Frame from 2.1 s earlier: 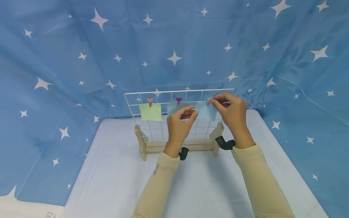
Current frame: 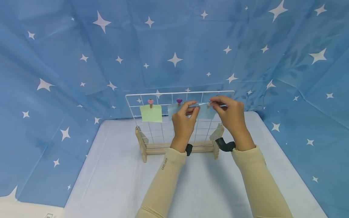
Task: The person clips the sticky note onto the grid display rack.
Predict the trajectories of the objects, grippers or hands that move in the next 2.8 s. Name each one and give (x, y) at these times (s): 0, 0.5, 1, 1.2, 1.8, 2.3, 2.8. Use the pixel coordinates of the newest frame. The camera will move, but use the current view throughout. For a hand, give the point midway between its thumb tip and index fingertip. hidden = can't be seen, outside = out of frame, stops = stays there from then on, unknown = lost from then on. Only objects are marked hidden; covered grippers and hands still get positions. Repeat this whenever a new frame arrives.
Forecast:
left hand: (201, 104) (201, 105) (196, 108) (193, 111) (185, 119) (174, 126) (166, 133)
right hand: (215, 102) (216, 102) (219, 104) (220, 106) (225, 111) (226, 118) (228, 124)

